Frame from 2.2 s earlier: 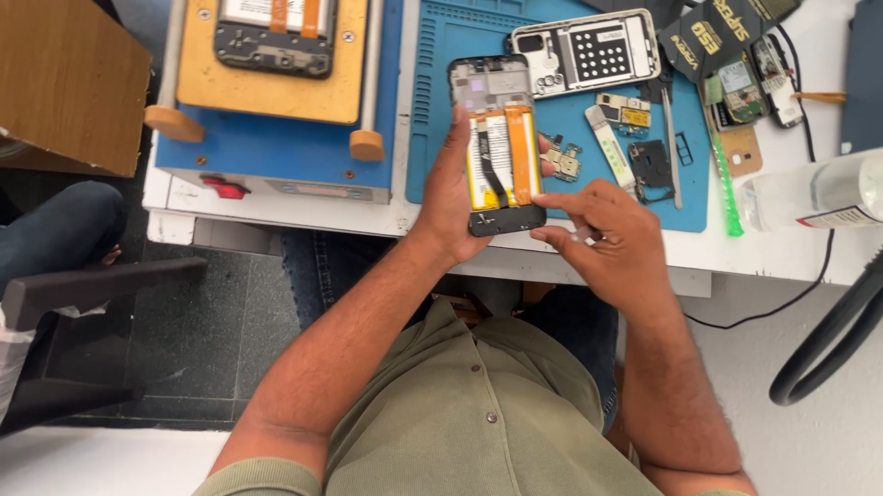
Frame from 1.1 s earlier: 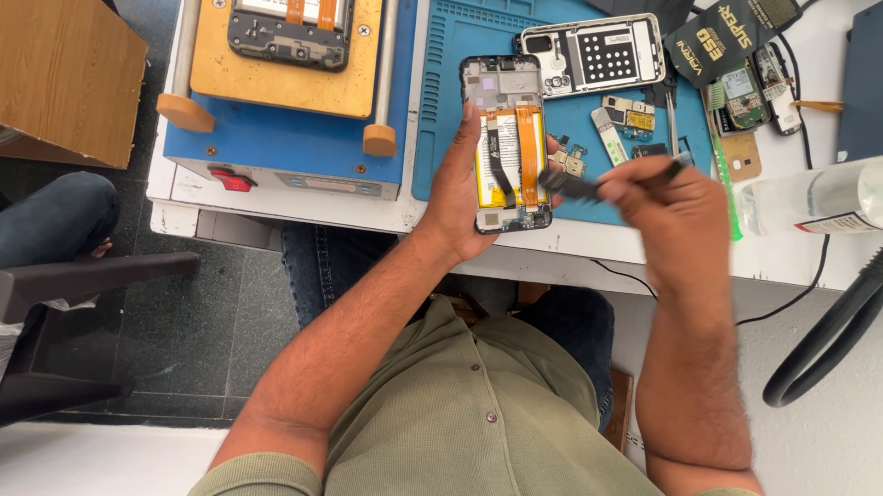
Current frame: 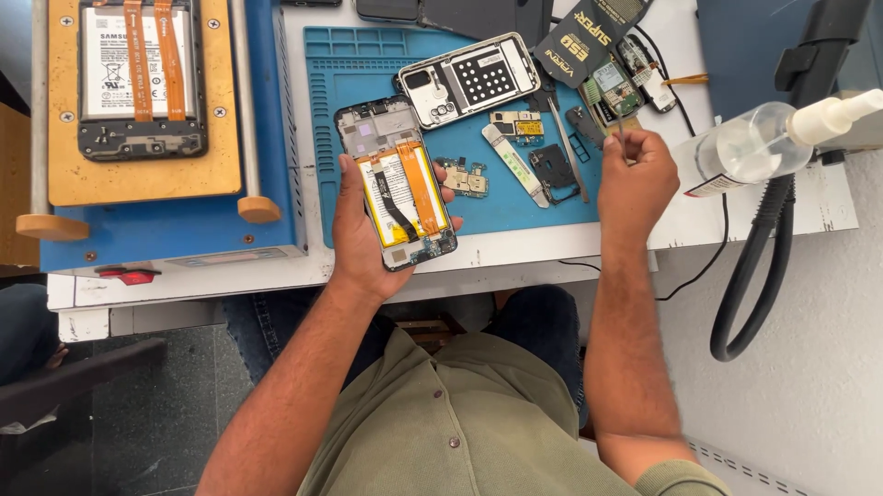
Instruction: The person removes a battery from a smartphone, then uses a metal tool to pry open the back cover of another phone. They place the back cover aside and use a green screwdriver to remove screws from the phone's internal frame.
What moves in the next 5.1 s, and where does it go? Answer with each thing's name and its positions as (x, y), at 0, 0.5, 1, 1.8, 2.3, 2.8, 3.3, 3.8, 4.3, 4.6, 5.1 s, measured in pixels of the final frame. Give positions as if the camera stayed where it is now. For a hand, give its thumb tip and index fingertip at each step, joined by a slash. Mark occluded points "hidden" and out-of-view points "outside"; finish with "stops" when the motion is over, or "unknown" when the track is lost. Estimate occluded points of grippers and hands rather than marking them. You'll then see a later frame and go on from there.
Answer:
phone frame with yellow-edged battery: (396, 182) (399, 188) (416, 179) (443, 176) (432, 182) (431, 185) (432, 186) (451, 181) (419, 188) stops
white-backed display panel with flex cable: hidden hidden (360, 137) (385, 157) (371, 153) (378, 155) (381, 158) (390, 170) hidden hidden hidden
long thin metal pry tool: (620, 131) (602, 175) (602, 190) stops
left hand: (338, 159)/(420, 151) (339, 166)/(425, 156) (365, 159)/(439, 151) (383, 201)/(435, 177) (379, 196)/(438, 172) (384, 199)/(452, 172) (386, 199)/(452, 175) (372, 192)/(442, 172) (396, 173)/(457, 172) (392, 173)/(454, 170) (450, 206)/(464, 172)
right hand: (608, 132)/(614, 131) (608, 206)/(610, 181) (493, 261)/(506, 216) (434, 272)/(469, 205) (437, 278)/(464, 220) (427, 284)/(463, 222) (432, 285)/(455, 262) (444, 285)/(475, 245) (432, 276)/(466, 218) (465, 257)/(479, 241) (452, 250)/(455, 228)

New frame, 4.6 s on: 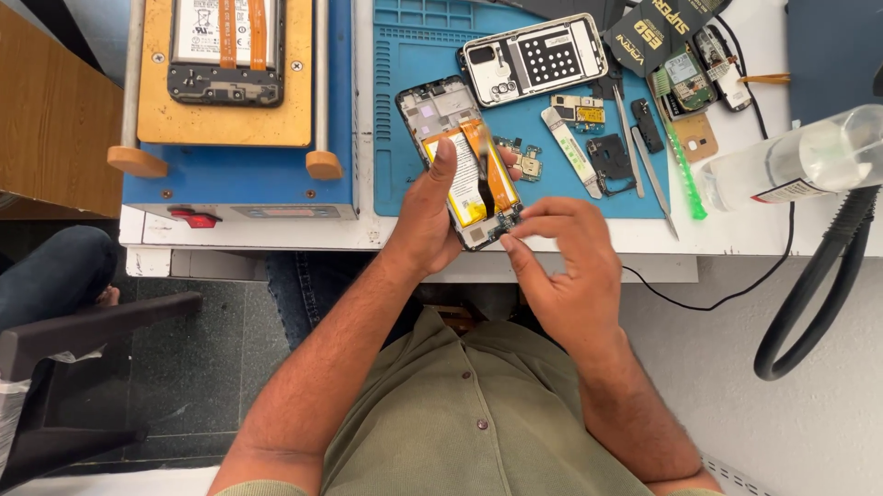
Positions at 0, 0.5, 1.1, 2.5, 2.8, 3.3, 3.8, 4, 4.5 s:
left hand: (437, 144)/(497, 148) (490, 184)/(507, 150) (496, 190)/(513, 151) (498, 202)/(508, 145) (486, 212)/(510, 147) stops
right hand: (502, 236)/(518, 221) (489, 228)/(494, 206) (508, 217)/(519, 228) (513, 212)/(521, 225) (509, 215)/(517, 228) (512, 218)/(521, 232) (518, 217)/(528, 231) stops

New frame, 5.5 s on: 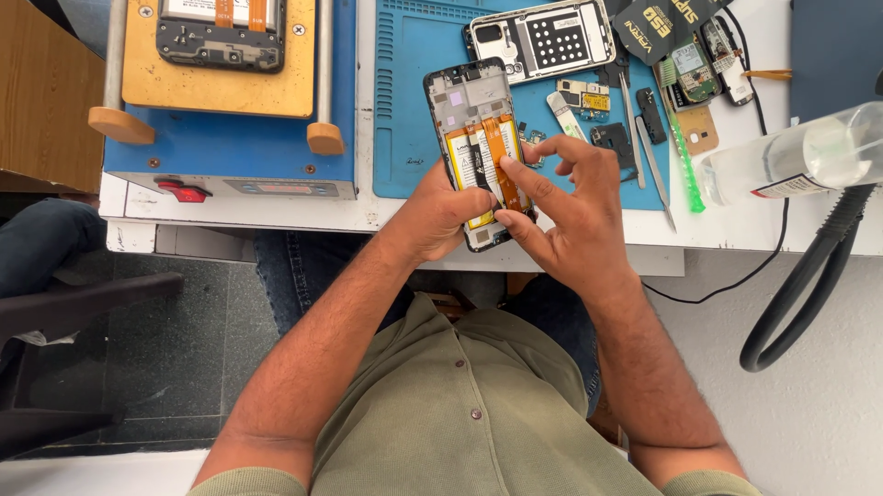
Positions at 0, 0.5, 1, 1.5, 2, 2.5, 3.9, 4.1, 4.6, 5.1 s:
phone frame with yellow-edged battery: (479, 153) (480, 155) (475, 153) (477, 146) (496, 139) (628, 134) (616, 109) (621, 107) (627, 110) (631, 109)
white-backed display panel with flex cable: hidden hidden hidden hidden (434, 121) (461, 141) (479, 140) (494, 175) (510, 195) (494, 164)
left hand: (488, 201)/(511, 143) (486, 201)/(512, 135) (456, 138)/(516, 145) (421, 149)/(511, 131) (426, 158)/(493, 145) (419, 145)/(501, 130) (506, 196)/(489, 114) (508, 260)/(506, 155) (491, 259)/(513, 162) (486, 219)/(480, 155)
right hand: (492, 218)/(505, 161) (494, 258)/(500, 165) (503, 233)/(505, 193) (471, 234)/(542, 164) (484, 235)/(557, 176) (560, 253)/(674, 208) (576, 181)/(643, 158) (579, 180)/(645, 160) (584, 180)/(648, 161) (587, 180)/(651, 161)

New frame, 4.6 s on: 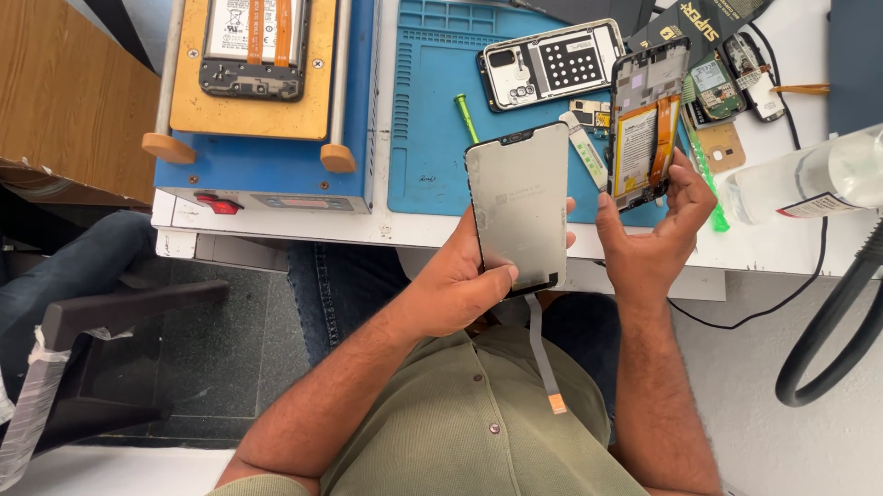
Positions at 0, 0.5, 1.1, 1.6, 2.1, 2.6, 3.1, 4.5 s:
phone frame with yellow-edged battery: (647, 127) (651, 126) (648, 125) (637, 124) (627, 125) (590, 133) (544, 168) (485, 195)
white-backed display panel with flex cable: (519, 209) (507, 180) (488, 136) (411, 41) (430, 50) stops
green screwdriver: (468, 123) (468, 123) (468, 123) (468, 123) (468, 123) (468, 123) (468, 123) (538, 116)
phone motherboard with metal shields: (540, 163) (540, 163) (540, 163) (540, 163) (540, 163) hidden hidden (605, 115)
left hand: (504, 273)/(526, 179) (500, 233)/(497, 172) (488, 182)/(471, 120) (418, 66)/outside (435, 82)/(398, 26) (507, 73)/(561, 68) (470, 109)/(569, 96) (429, 117)/(495, 132)
right hand: (604, 197)/(669, 177) (608, 197)/(673, 178) (607, 197)/(671, 176) (597, 198)/(661, 174) (592, 198)/(657, 167) (617, 215)/(600, 167) (611, 215)/(553, 196) (551, 152)/(562, 144)

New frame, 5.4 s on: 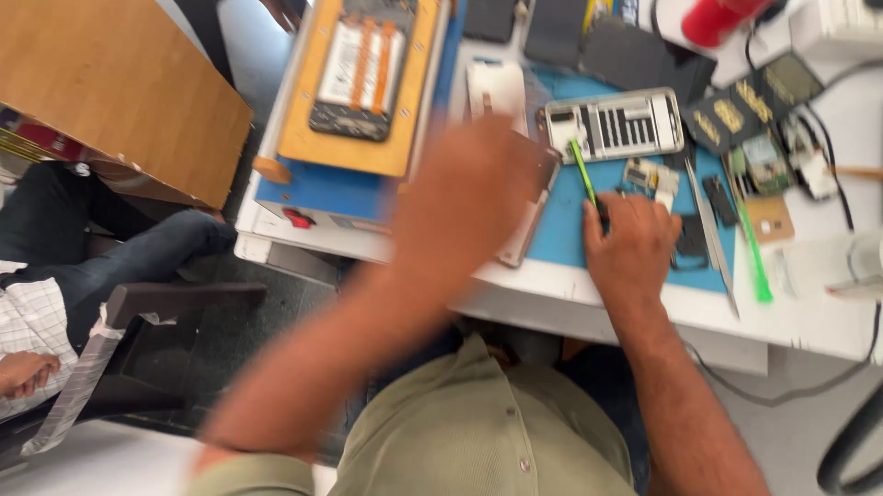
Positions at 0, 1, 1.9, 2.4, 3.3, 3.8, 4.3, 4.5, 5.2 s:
long thin metal pry tool: (720, 255) (720, 255) (720, 255) (720, 255) (720, 255) (720, 255) (710, 252) (737, 267) (751, 339)
black phone with white Samsung battery: (364, 62) (364, 62) (390, 66) (396, 49) (590, 262) (555, 286) (551, 304) (553, 316) (575, 330)
left hand: (541, 146)/(533, 95) (443, 158)/(395, 54) (403, 100)/(345, 29) (403, 102)/(339, 7) (513, 260)/(577, 258) (478, 268)/(542, 258) (482, 264)/(554, 270) (475, 264)/(567, 285) (499, 283)/(591, 304)
right hand: (587, 209)/(599, 201) (586, 208)/(597, 204) (584, 206)/(596, 200) (578, 204)/(590, 195) (505, 414)/(547, 286) (607, 313)/(635, 271) (714, 308)/(727, 287) (733, 319)/(739, 304) (707, 326)/(699, 325)

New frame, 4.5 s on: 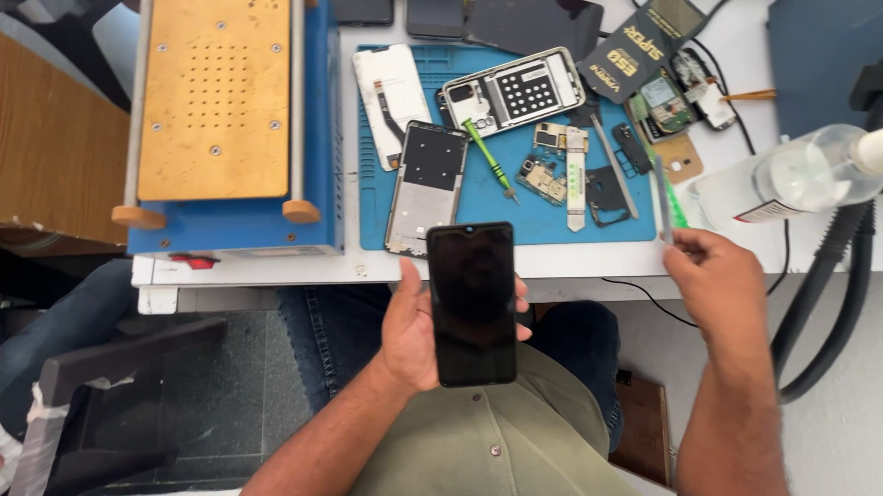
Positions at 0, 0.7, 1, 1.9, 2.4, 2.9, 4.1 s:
long thin metal pry tool: (662, 204) (669, 281) (650, 228) (642, 275) (668, 286) (696, 186) (700, 254)
black phone with white Samsung battery: (472, 304) (493, 318) (490, 255) (485, 242) (488, 248) (486, 229) (526, 206)
left hand: (408, 258)/(503, 259) (433, 273)/(528, 274) (431, 202)/(526, 204) (426, 219)/(526, 208) (423, 245)/(527, 230) (427, 191)/(516, 193) (557, 254)/(527, 186)
right hand: (669, 253)/(673, 237) (634, 272)/(627, 273) (595, 205)/(601, 186) (572, 215)/(585, 210) (575, 225)/(597, 226) (581, 177)/(593, 176) (588, 209)/(605, 203)

